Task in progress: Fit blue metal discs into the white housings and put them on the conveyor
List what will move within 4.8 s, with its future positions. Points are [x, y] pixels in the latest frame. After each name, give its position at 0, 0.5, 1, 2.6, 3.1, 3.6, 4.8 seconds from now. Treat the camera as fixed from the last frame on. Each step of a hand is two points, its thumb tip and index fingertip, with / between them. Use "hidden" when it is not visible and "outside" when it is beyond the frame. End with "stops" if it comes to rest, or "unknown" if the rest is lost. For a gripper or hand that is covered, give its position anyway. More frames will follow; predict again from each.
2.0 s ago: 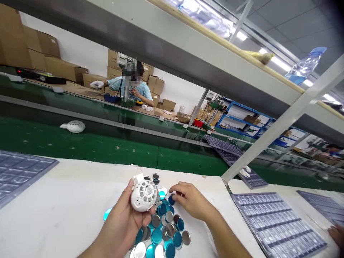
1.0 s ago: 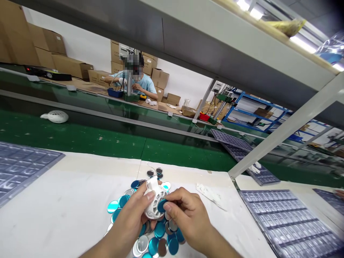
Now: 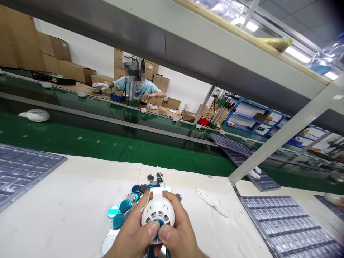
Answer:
white round housing: [158, 213] [158, 211] [158, 202] hidden [94, 125] stops
white round housing: hidden hidden hidden [299, 204] [296, 200] [158, 193] [154, 196]
blue metal disc: [159, 226] [160, 220] [160, 203] hidden hidden hidden hidden
left hand: [156, 217]/[157, 191] [160, 207]/[160, 193] [160, 196]/[164, 198] unknown
right hand: [160, 234]/[155, 197] [160, 227]/[157, 198] unknown

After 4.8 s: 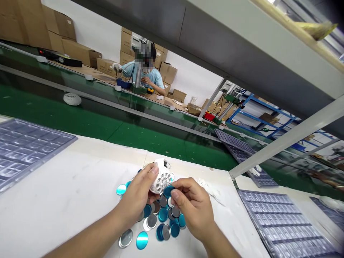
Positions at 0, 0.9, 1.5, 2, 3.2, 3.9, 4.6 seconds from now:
white round housing: [161, 178] [183, 192] [188, 190] [162, 171] [130, 113] stops
blue metal disc: [169, 191] [172, 204] [174, 206] [153, 169] [140, 116] hidden hidden
pile of blue and silver discs: [156, 214] [156, 214] [156, 214] [156, 214] [162, 205] stops
left hand: [160, 167]/[162, 177] [171, 193]/[169, 179] [174, 202]/[176, 182] [153, 164]/[162, 170] [163, 211]/[168, 176] [156, 203]/[161, 172] [156, 193]/[162, 180]
right hand: [172, 191]/[171, 188] [176, 199]/[165, 184] [180, 207]/[170, 183] [193, 179]/[183, 168] [171, 194]/[168, 174] [169, 198]/[167, 174] [170, 192]/[166, 186]

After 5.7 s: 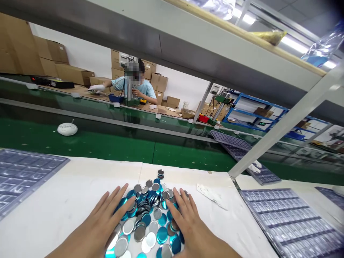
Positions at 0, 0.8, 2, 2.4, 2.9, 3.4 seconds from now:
pile of blue and silver discs: [148, 220] [152, 209] [158, 216] [156, 217] [150, 216] [148, 215]
left hand: outside/[136, 198] [142, 220]/[149, 207] [147, 239]/[148, 191] [150, 224]/[149, 189] [157, 204]/[159, 183] outside/[140, 192]
right hand: outside/[165, 201] [164, 228]/[159, 206] [159, 195]/[153, 182] [164, 201]/[156, 187] outside/[164, 194] outside/[166, 193]

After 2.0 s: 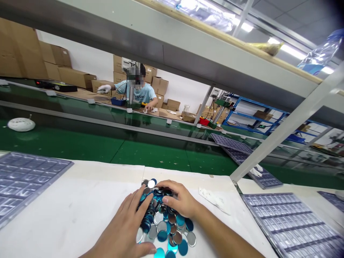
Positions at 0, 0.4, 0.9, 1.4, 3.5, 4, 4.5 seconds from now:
white round housing: hidden hidden hidden hidden [316, 208] [290, 197] [143, 182]
pile of blue and silver discs: [163, 221] [161, 222] [155, 221] [154, 219] [163, 220] stops
left hand: [150, 244]/[151, 195] [153, 229]/[152, 193] [160, 208]/[161, 187] outside/[143, 196] unknown
right hand: [162, 200]/[156, 186] [168, 205]/[160, 191] outside/[167, 198] outside/[169, 197] [311, 202]/[320, 203] [278, 190]/[309, 195] [174, 181]/[170, 175]

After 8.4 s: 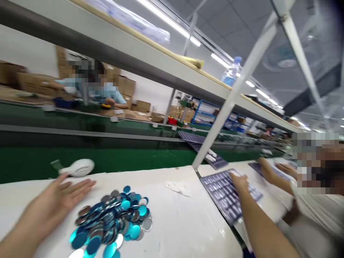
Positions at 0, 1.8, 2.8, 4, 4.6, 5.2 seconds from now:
white round housing: [81, 168] outside stops
white round housing: [235, 173] [99, 205] [89, 224] [22, 152] stops
blue metal disc: hidden [110, 212] [105, 231] hidden hidden hidden
left hand: [71, 176]/[84, 179] [102, 197]/[108, 185] [97, 225]/[113, 201] [103, 197]/[107, 206] [118, 228]/[125, 200] unknown
right hand: [236, 172]/[241, 174] [114, 209]/[109, 210] [100, 230]/[103, 209] [150, 177]/[149, 185] [138, 204]/[137, 200] [232, 168]/[238, 167]

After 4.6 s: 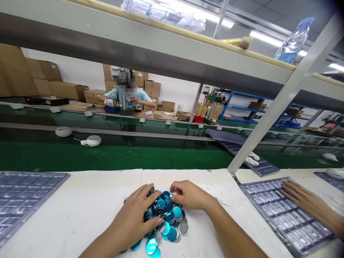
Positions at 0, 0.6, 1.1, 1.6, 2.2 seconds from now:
white round housing: hidden [303, 183] [285, 176] [143, 188] [144, 195]
right hand: [173, 199]/[171, 195] [292, 175]/[302, 176] [273, 170]/[297, 172] [168, 178]/[165, 175] [165, 198]/[169, 196]

